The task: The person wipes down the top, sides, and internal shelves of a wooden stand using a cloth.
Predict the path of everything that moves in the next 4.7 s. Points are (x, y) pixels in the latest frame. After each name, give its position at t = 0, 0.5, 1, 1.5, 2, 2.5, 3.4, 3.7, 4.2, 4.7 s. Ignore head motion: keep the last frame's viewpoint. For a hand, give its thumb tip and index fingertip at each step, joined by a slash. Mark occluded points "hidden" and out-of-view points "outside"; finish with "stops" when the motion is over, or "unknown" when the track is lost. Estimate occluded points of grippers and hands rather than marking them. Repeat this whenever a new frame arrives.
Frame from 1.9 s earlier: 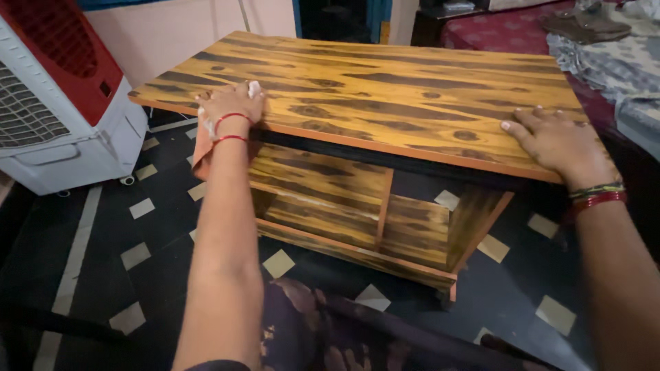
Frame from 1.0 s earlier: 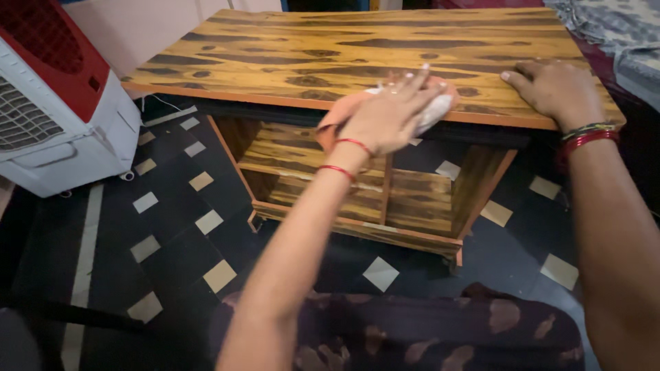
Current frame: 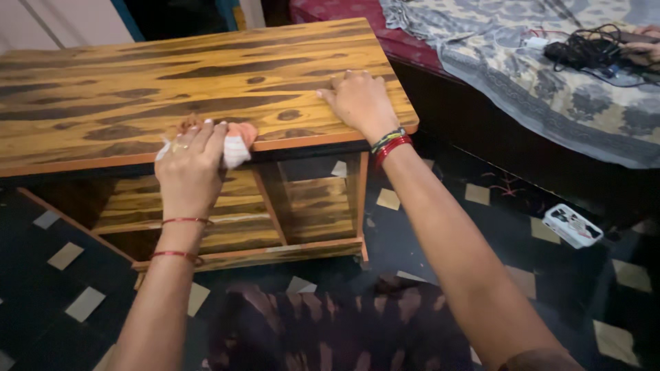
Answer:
orange and white cloth: (214, 144) (323, 181) (232, 175) (188, 177) (313, 162) (194, 172) (70, 199) (198, 180) (381, 177) (164, 184)
left hand: (213, 149)/(221, 127) (329, 196)/(357, 175) (208, 163)/(185, 143) (192, 149)/(164, 147) (355, 148)/(335, 128) (227, 157)/(217, 147) (95, 165)/(84, 163) (260, 151)/(252, 147) (368, 169)/(370, 149) (199, 179)/(189, 163)
right hand: (318, 91)/(338, 90) (322, 94)/(338, 92) (330, 94)/(344, 90) (337, 92)/(349, 85) (334, 94)/(347, 85) (337, 93)/(353, 83) unknown

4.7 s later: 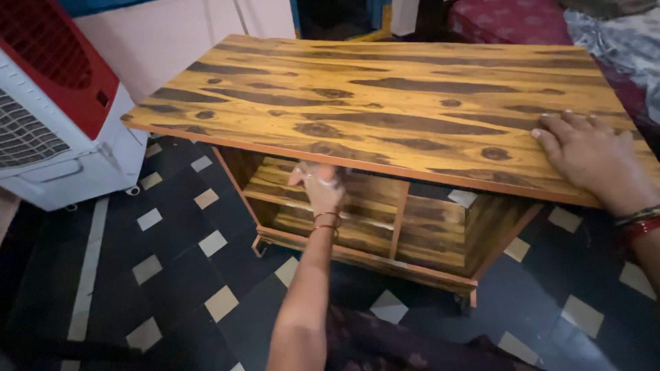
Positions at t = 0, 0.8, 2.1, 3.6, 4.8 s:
orange and white cloth: (315, 173) (391, 205) (367, 206) (328, 202) hidden
left hand: (345, 176)/(339, 159) (380, 211)/(385, 187) (377, 209)/(373, 199) (337, 215)/(331, 203) (307, 179)/(300, 168)
right hand: (540, 136)/(550, 120) (534, 138)/(543, 120) (523, 149)/(535, 125) (545, 144)/(559, 128) (306, 121)/(309, 96)

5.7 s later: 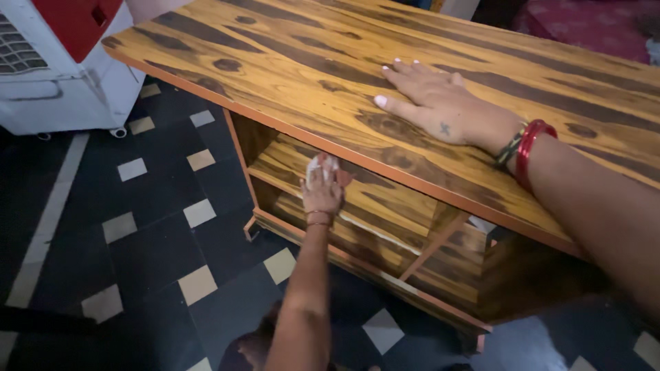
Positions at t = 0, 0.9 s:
orange and white cloth: (326, 171) (342, 195)
left hand: (341, 186)/(335, 168) (342, 207)/(344, 189)
right hand: (383, 101)/(387, 69) (417, 102)/(413, 76)

